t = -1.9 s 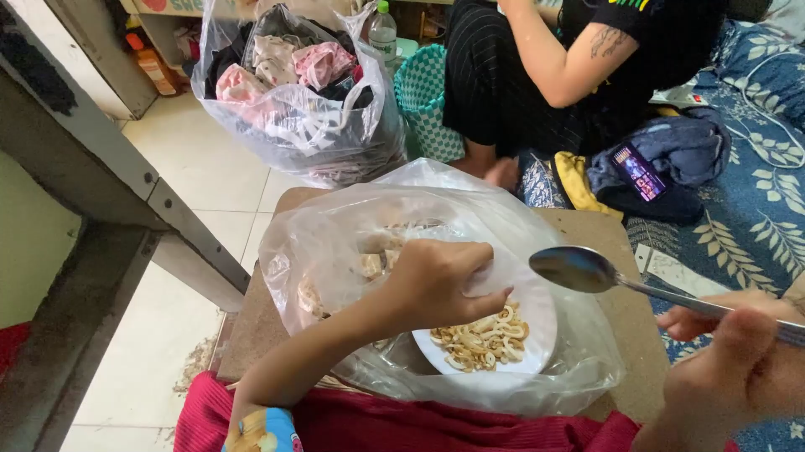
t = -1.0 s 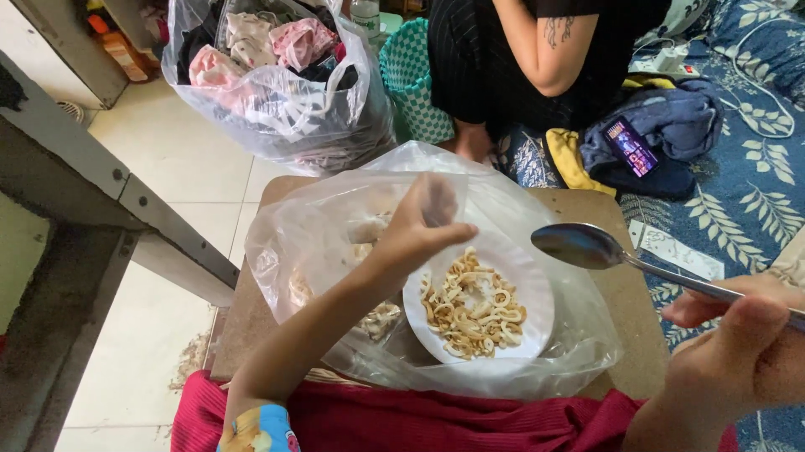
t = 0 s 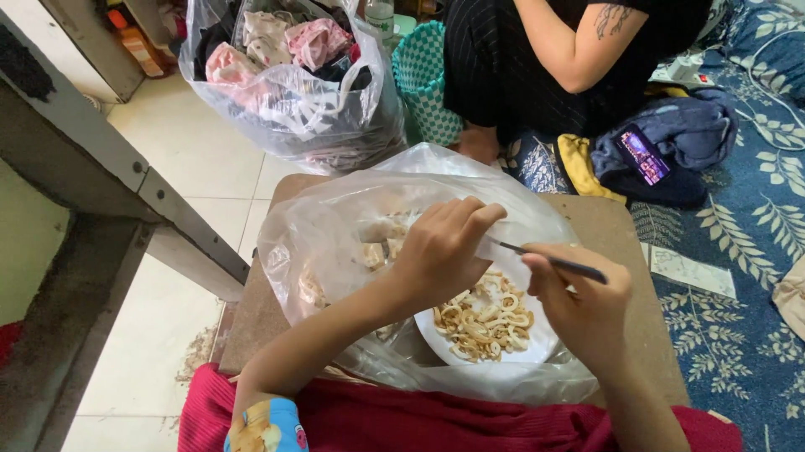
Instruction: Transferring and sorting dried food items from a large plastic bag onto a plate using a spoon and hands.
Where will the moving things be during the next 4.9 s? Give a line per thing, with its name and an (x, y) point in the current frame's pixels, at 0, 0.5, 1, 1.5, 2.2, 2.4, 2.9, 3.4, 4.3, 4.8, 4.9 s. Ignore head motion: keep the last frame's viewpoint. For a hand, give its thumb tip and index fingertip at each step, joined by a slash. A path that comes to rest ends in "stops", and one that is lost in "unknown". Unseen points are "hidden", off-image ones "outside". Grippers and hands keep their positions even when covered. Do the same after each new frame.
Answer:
metal spoon: (518, 250) (505, 257) (507, 246) (502, 248) (566, 225) (576, 220) (573, 218) (644, 232) (531, 270) (536, 283) (544, 280)
small clear plastic pouch: (484, 251) (487, 253) (483, 248) (484, 244) (478, 235) (483, 230) (480, 229) (478, 235) (471, 233) (481, 266) (482, 265)
left hand: (485, 240)/(503, 210) (501, 246)/(510, 219) (490, 255)/(502, 209) (513, 272)/(499, 203) (488, 246)/(489, 202) (488, 238)/(486, 205) (487, 245)/(476, 207) (481, 248)/(478, 212) (488, 258)/(484, 201) (468, 292)/(493, 250) (463, 291)/(494, 250)
right hand: (526, 253)/(523, 257) (498, 257)/(501, 260) (519, 236)/(500, 255) (501, 238)/(489, 265) (598, 208)/(573, 227) (624, 216)/(599, 242) (610, 210)/(584, 217) (686, 219)/(664, 218) (543, 267)/(539, 278) (549, 274)/(544, 286) (558, 267)/(551, 282)

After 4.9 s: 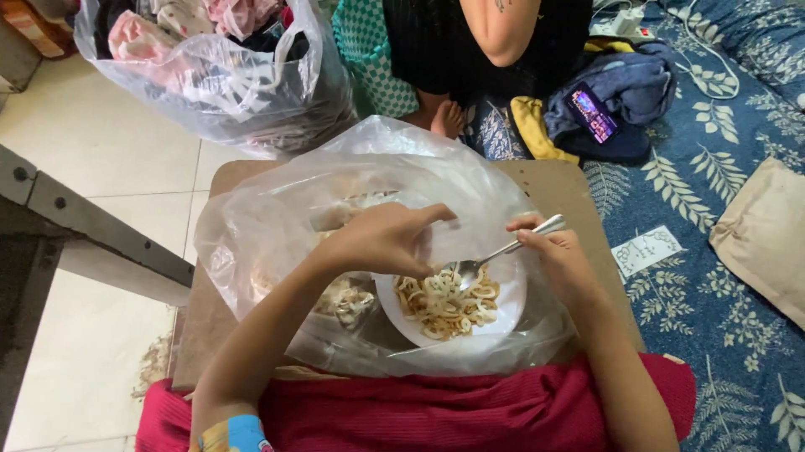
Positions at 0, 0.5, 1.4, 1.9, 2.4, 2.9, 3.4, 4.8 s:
metal spoon: (506, 249) (543, 235) (488, 241) (541, 289) (519, 279) (537, 274) (574, 258) (565, 236)
small clear plastic pouch: (443, 242) (436, 246) (427, 239) (450, 269) (443, 260) (445, 255) (446, 254) (444, 237)
left hand: (425, 271)/(454, 225) (427, 277)/(449, 225) (446, 272)/(458, 241) (439, 293)/(427, 276) (441, 293)/(462, 243) (435, 291)/(463, 231) (436, 289)/(465, 226) (461, 270)/(471, 224)
right hand: (518, 234)/(512, 250) (570, 224)/(562, 232) (496, 239)/(511, 249) (546, 290)/(551, 287) (526, 261)/(527, 285) (548, 256)/(544, 278) (609, 246)/(590, 254) (581, 227)/(603, 253)

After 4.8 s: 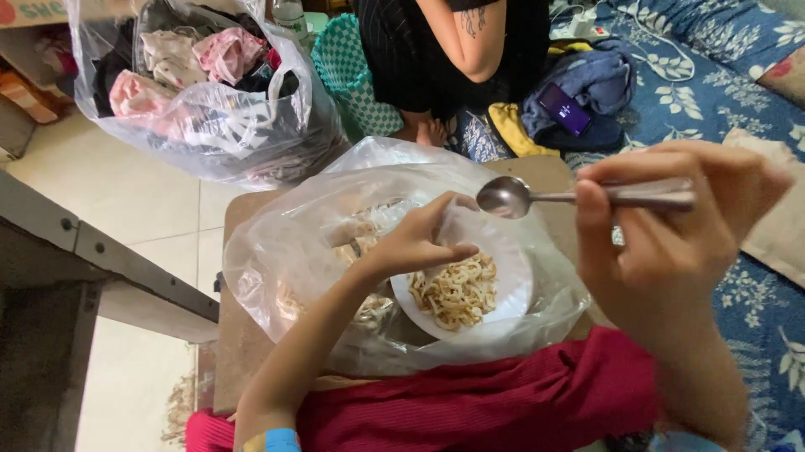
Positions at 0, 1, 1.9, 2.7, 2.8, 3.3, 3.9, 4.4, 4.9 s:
metal spoon: (566, 197) (583, 196) (603, 208) (576, 212) (578, 212) (575, 215) (576, 210) (506, 195) (513, 180)
small clear plastic pouch: (455, 229) (402, 211) (399, 213) (352, 232) (354, 225) (351, 241) (372, 227) hidden hidden
left hand: (477, 253)/(477, 215) (417, 206)/(429, 186) (406, 228)/(410, 196) (372, 197)/(337, 214) (349, 213)/(351, 177) (357, 201)/(332, 222) (322, 240)/(318, 198) (378, 220)/(390, 214) (403, 210)/(410, 209)
right hand: (579, 184)/(600, 208) (602, 166)/(596, 190) (652, 169)/(635, 175) (601, 174)/(587, 189) (599, 176)/(587, 192) (592, 179)/(585, 203) (590, 177)/(580, 197) (497, 189)/(516, 192) (510, 186)/(515, 181)

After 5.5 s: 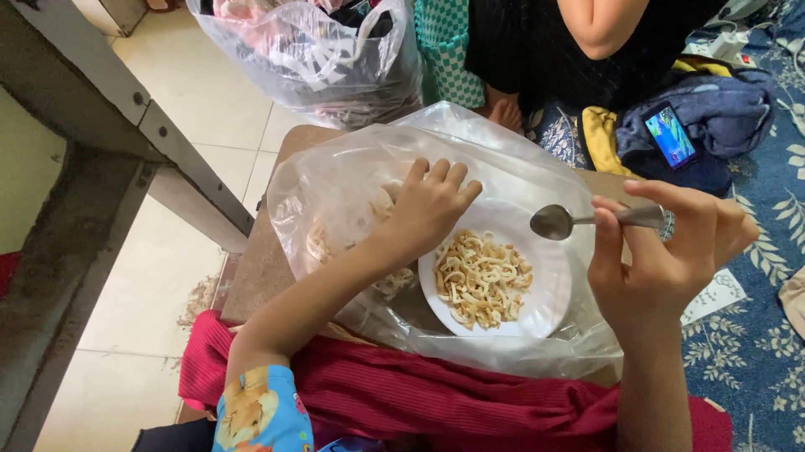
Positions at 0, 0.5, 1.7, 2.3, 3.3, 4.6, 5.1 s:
metal spoon: (594, 221) (600, 237) (620, 211) (574, 221) (668, 236) (636, 240) (581, 215)
small clear plastic pouch: hidden hidden (479, 224) (482, 238) (498, 218) (497, 224) (507, 227)
left hand: (449, 190)/(466, 187) (470, 200)/(462, 199) (458, 225)/(487, 213) (451, 236)/(495, 220) (491, 240)/(499, 188) (483, 237)/(500, 189) (506, 242)/(517, 200)
right hand: (603, 202)/(607, 226) (608, 224)/(600, 216) (653, 194)/(604, 214) (594, 200)/(580, 211) (767, 218)/(744, 193) (710, 218)/(720, 214) (631, 200)/(704, 170)

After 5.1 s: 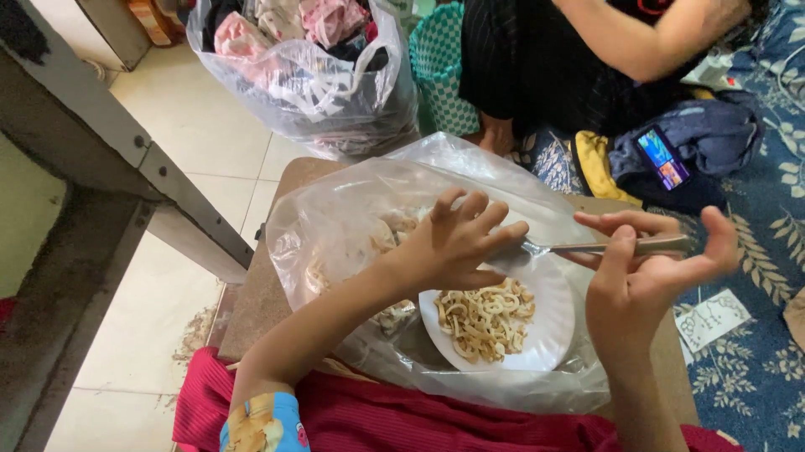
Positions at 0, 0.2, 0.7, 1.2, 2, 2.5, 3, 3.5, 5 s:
metal spoon: (579, 249) (547, 246) (539, 244) (569, 272) (594, 294) (546, 245) (556, 253) (560, 246) (552, 249)
small clear plastic pouch: (506, 257) (501, 252) (490, 250) (505, 274) (492, 257) (484, 236) (493, 244) (494, 240) (498, 238)
left hand: (505, 272)/(514, 231) (504, 257)/(508, 231) (493, 253)/(482, 240) (512, 291)/(490, 263) (505, 277)/(504, 231) (486, 249)/(488, 212) (503, 262)/(502, 219) (499, 257)/(499, 215) (490, 249)/(502, 209)
right hand: (627, 234)/(698, 206) (599, 237)/(638, 212) (584, 249)/(603, 212) (595, 261)/(575, 251) (604, 285)/(622, 299) (551, 242)/(561, 248) (569, 242)/(559, 245) (561, 246)/(572, 249) (529, 245)/(538, 253)

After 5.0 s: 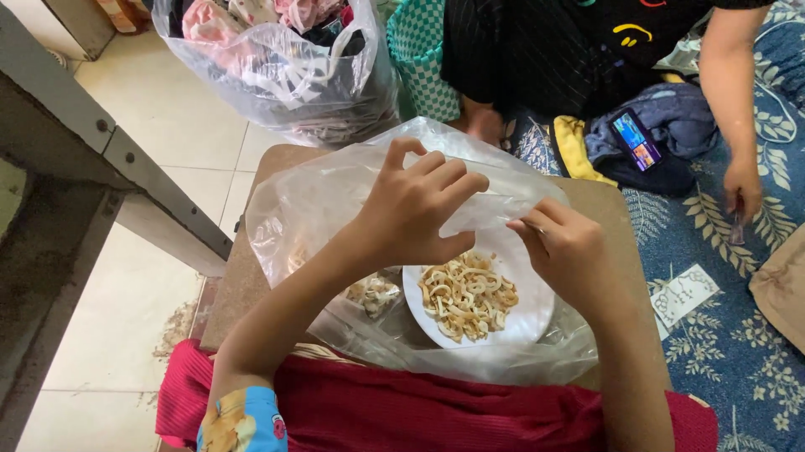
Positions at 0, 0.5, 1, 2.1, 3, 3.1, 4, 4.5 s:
metal spoon: (531, 226) (530, 207) (563, 196) (520, 196) (529, 229) (518, 236) (562, 226) (621, 210)
small clear plastic pouch: (478, 216) (485, 216) (485, 215) (488, 213) (475, 211) (475, 209) (461, 216) (474, 233)
left hand: (471, 228)/(481, 187) (472, 230)/(483, 192) (472, 229)/(480, 194) (469, 218)/(480, 189) (476, 238)/(498, 178) (471, 235)/(497, 170) (469, 237)/(474, 194) (472, 256)/(488, 209)
right hand: (509, 223)/(518, 231) (526, 204)/(518, 213) (575, 178)/(568, 199) (525, 194)/(524, 201) (540, 213)/(538, 228) (527, 218)/(521, 240) (588, 204)/(572, 233) (664, 181)/(637, 208)

